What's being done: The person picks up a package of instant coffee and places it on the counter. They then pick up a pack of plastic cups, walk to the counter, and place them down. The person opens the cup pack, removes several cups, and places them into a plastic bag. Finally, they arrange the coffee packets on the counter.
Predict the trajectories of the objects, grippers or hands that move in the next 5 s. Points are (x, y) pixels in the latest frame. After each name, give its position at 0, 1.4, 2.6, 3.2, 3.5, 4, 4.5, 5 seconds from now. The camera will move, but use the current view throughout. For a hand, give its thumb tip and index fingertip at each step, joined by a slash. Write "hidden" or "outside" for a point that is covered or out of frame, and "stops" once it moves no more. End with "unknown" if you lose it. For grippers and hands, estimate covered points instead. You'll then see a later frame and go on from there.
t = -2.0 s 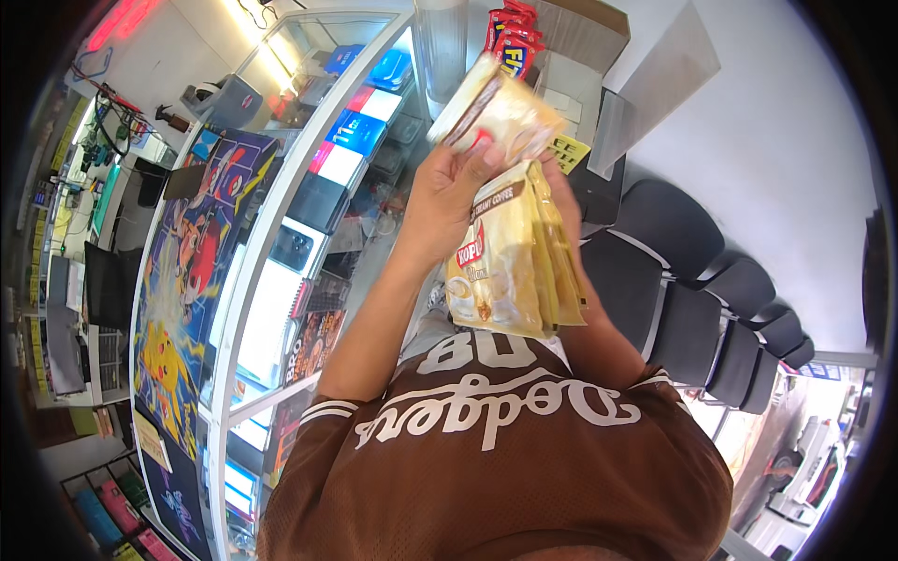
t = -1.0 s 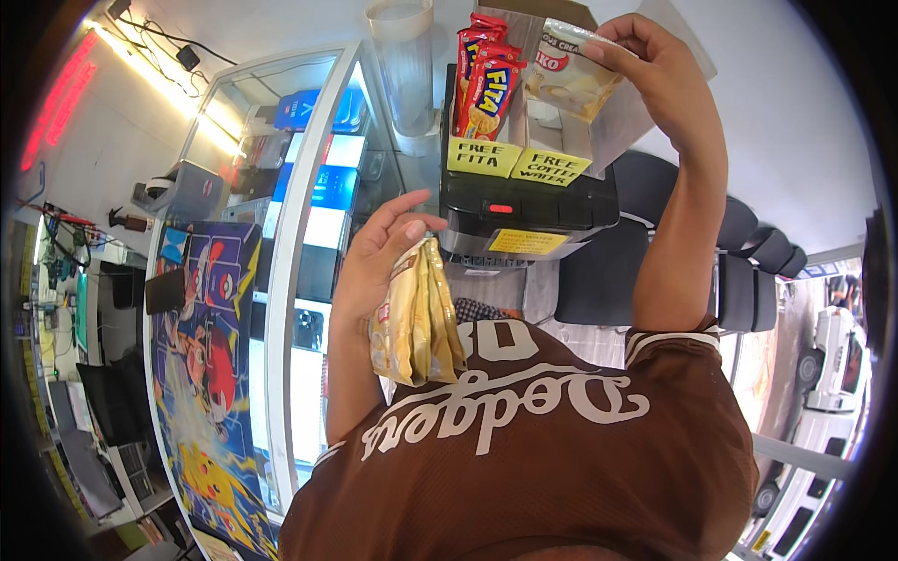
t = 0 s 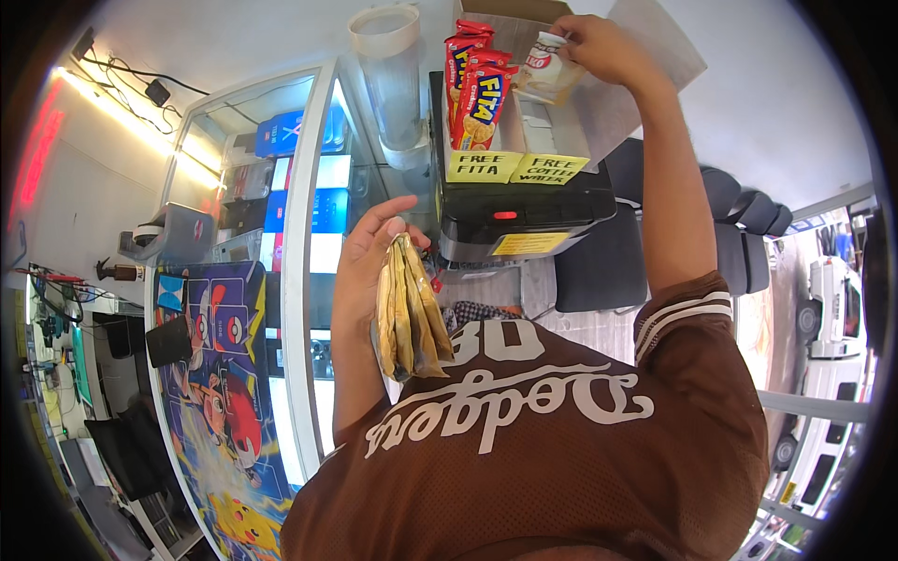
single Kopiko coffee sachet: (549, 69) (536, 90) (536, 90) (536, 90) (536, 90) (536, 90) hidden hidden
bunch of Kopiko coffee sachets: (408, 309) (459, 219) (591, 200) (604, 196) (578, 207) (424, 399) (299, 545) hidden
left hand: (399, 217)/(413, 200) (353, 174)/(371, 161) (388, 157)/(405, 153) (376, 169)/(402, 160) (360, 199)/(374, 195) (396, 399)/(376, 366) (383, 556)/(367, 549) outside
right hand: (564, 49)/(554, 36) (457, 248)/(457, 212) (599, 222)/(608, 178) (608, 216)/(619, 173) (590, 223)/(583, 188) (495, 309)/(452, 315) (467, 549)/(462, 547) outside

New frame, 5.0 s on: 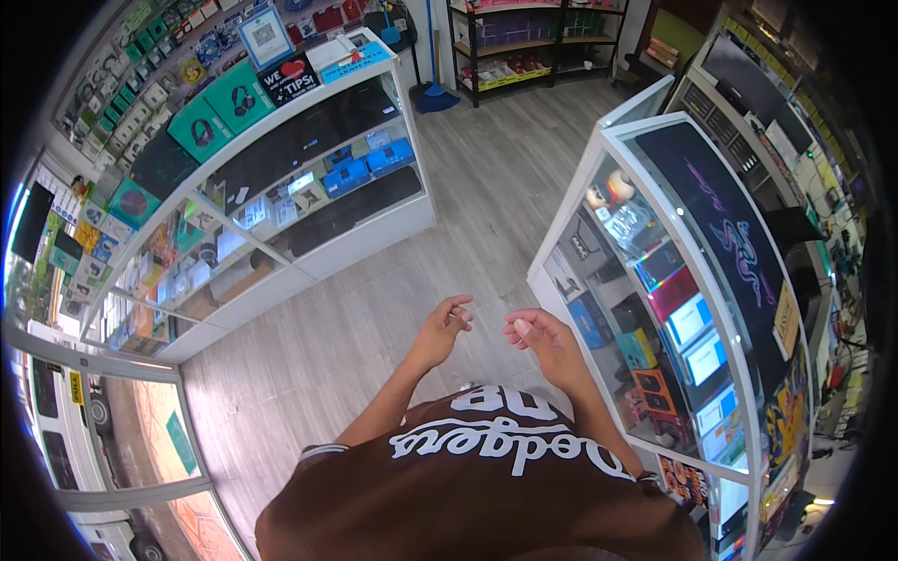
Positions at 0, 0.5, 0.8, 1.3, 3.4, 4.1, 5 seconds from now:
left hand: (466, 315)/(469, 299) (481, 138)/(483, 137) (477, 57)/(482, 62) (422, 61)/(427, 66) (248, 177)/(254, 181) (176, 220)/(181, 221) (143, 203)/(143, 204)
right hand: (520, 322)/(508, 320) (481, 46)/(475, 48) outside (472, 27)/(473, 35) (220, 117)/(222, 121) (161, 171)/(164, 175) (150, 203)/(150, 204)

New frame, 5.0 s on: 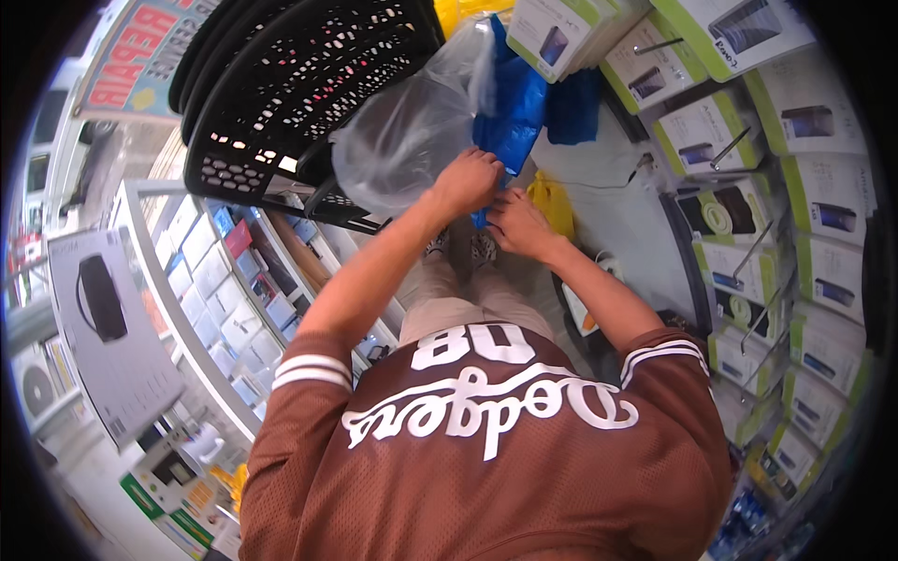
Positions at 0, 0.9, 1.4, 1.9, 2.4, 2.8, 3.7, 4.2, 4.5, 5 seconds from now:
translucent white plastic bag: (403, 144) (403, 144) (403, 144) (369, 173) (384, 150) (432, 171) stops
blue plastic bag: (511, 112) (485, 169) (488, 173) (483, 167) (477, 164) (479, 162) (480, 161) (488, 160) (491, 154) (496, 162)
clear sleeve of plastic cups: hidden hidden (495, 137) (498, 146) (491, 142) (493, 146) (399, 166) (458, 205) (477, 200) (484, 206)
left hand: (491, 187)/(490, 180) (454, 194)/(445, 172) (474, 189)/(468, 148) (463, 182)/(461, 178) (379, 160)/(331, 148) (359, 182)/(342, 165) (411, 187)/(389, 172) (447, 227)/(445, 182) (469, 218)/(469, 190) (469, 225)/(466, 197)
right hand: (494, 223)/(493, 215) (490, 128)/(512, 121) (495, 112)/(502, 128) (518, 103)/(501, 111) (517, 108)/(492, 120) (512, 107)/(490, 117) (500, 146)/(495, 137) (498, 165)/(507, 164) (499, 119)/(501, 124) (496, 153)/(500, 152)

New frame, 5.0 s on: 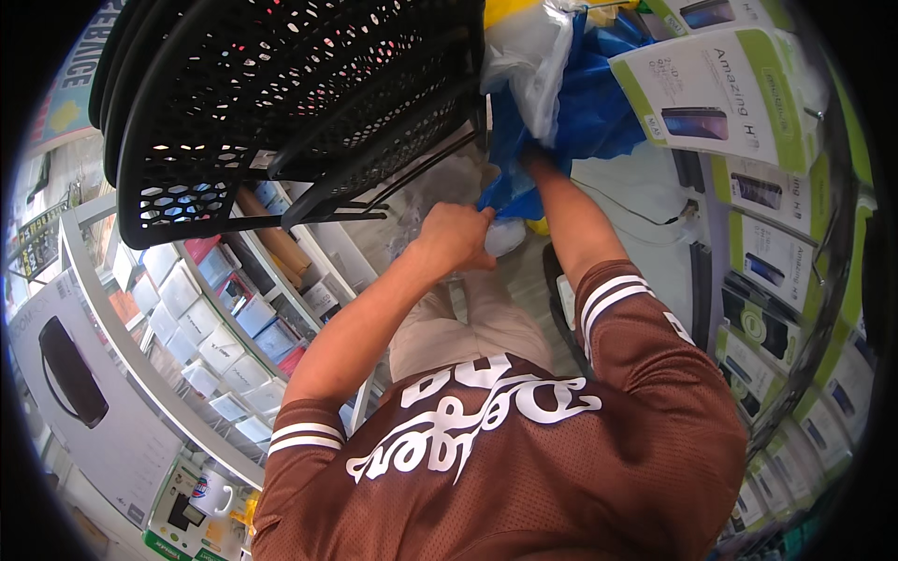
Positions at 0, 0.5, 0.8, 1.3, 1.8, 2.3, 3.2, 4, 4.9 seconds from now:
blue plastic bag: (514, 168) (519, 171) (519, 155) (505, 153) (505, 153) (504, 144) (527, 162) (525, 152) (525, 152)
clear sleeve of plastic cups: (502, 236) (502, 229) (507, 214) hidden hidden hidden hidden hidden hidden
purple-printed sleeve of plastic cups: hidden hidden (560, 140) (470, 224) (414, 227) (400, 241) (409, 266) (406, 268) (406, 343)
blue-printed sleeve of plastic cups: hidden hidden hidden hidden hidden hidden hidden (455, 285) (441, 223)
left hand: (485, 260)/(481, 220) (488, 254)/(484, 211) (501, 244)/(487, 194) (431, 223)/(465, 216) (399, 247)/(425, 231) (385, 264)/(401, 244) (398, 290)/(390, 265) (402, 281)/(379, 275) (402, 354)/(396, 349)
right hand: (507, 145)/(511, 142) (539, 141)/(539, 135) (564, 139)/(564, 126) (513, 264)/(503, 241) (461, 283)/(445, 256) (531, 78)/(531, 67) (533, 86)/(531, 85) (469, 295)/(462, 260) (439, 229)/(447, 206)

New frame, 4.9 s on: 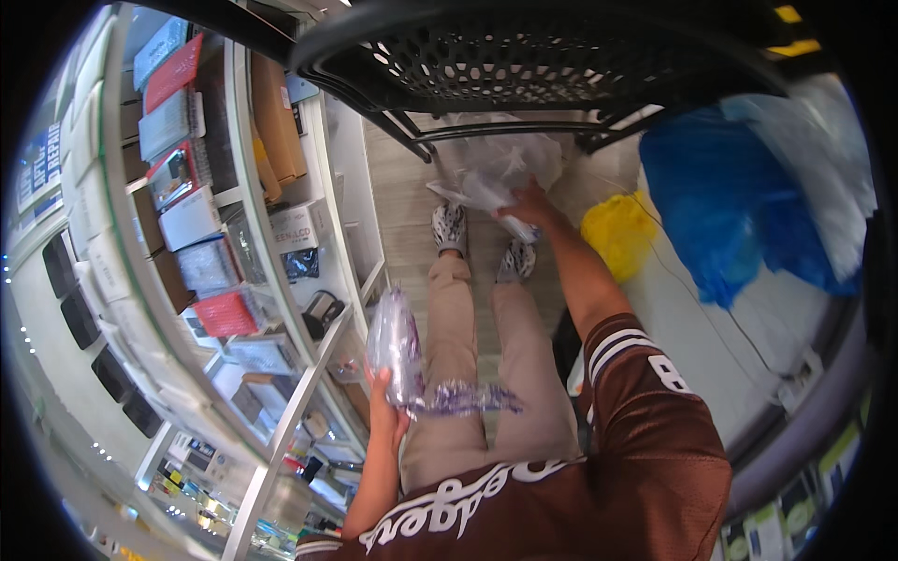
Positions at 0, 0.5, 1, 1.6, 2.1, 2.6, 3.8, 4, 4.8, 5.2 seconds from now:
translucent white plastic bag: (505, 165) (505, 165) (494, 161) (488, 340) (548, 533) outside (701, 517) (608, 445) (755, 246) (639, 186)
clear sleeve of plastic cups: hidden hidden hidden hidden (508, 403) hidden (850, 264) hidden outside (298, 199)
purple-printed sleeve of plastic cups: (396, 349) (389, 338) (398, 310) (345, 364) (534, 480) (753, 294) (718, 458) (721, 460) (626, 310) (466, 333)
blue-printed sleeve of plastic cups: (501, 205) (486, 234) (534, 164) (528, 327) (646, 469) (684, 547) (568, 537) (563, 539) (524, 477) (493, 475)
left hand: (386, 368)/(375, 347) (386, 363)/(361, 336) (397, 339)/(368, 316) (324, 430)/(342, 361) (332, 525)/(501, 424) outside/(368, 78) outside/(510, 241) outside/(489, 193) (359, 519)/(337, 140) (306, 452)/(291, 304)
right hand: (498, 211)/(516, 189) (487, 237)/(490, 226) (525, 163)/(545, 159) (543, 336)/(520, 310) (589, 532)/(648, 420) outside/(708, 494) (772, 459)/(748, 444) (601, 416)/(603, 390) (755, 231)/(772, 217) (718, 151)/(729, 150)

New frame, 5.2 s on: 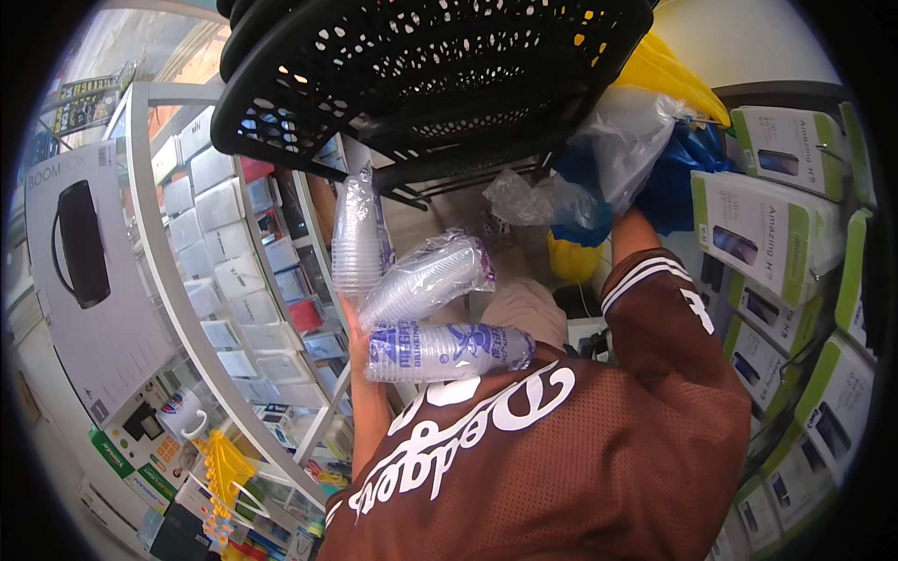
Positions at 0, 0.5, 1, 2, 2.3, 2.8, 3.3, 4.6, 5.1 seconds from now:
translucent white plastic bag: (539, 201) (482, 191) (469, 260) hidden hidden hidden hidden hidden hidden
clear sleeve of plastic cups: (359, 236) (370, 268) (415, 330) (348, 387) (353, 482) (450, 548) outside outside outside
purple-printed sleeve of plastic cups: (425, 279) (441, 315) (467, 364) (398, 379) (391, 474) (458, 540) (488, 550) outside outside
blue-printed sleeve of plastic cups: (449, 351) (465, 382) (485, 402) (452, 408) (436, 477) (471, 536) (488, 546) outside outside
left hand: (365, 316)/(354, 282) (375, 352)/(367, 323) (412, 388)/(412, 380) (379, 432)/(373, 403) (413, 500)/(375, 474) (482, 550)/(472, 538) (507, 555)/(510, 550) outside outside
right hand: (598, 159)/(611, 154) (477, 205)/(483, 185) (472, 264)/(475, 265) (529, 213)/(543, 204) (318, 487)/(304, 454) (427, 551)/(440, 543) outside outside outside

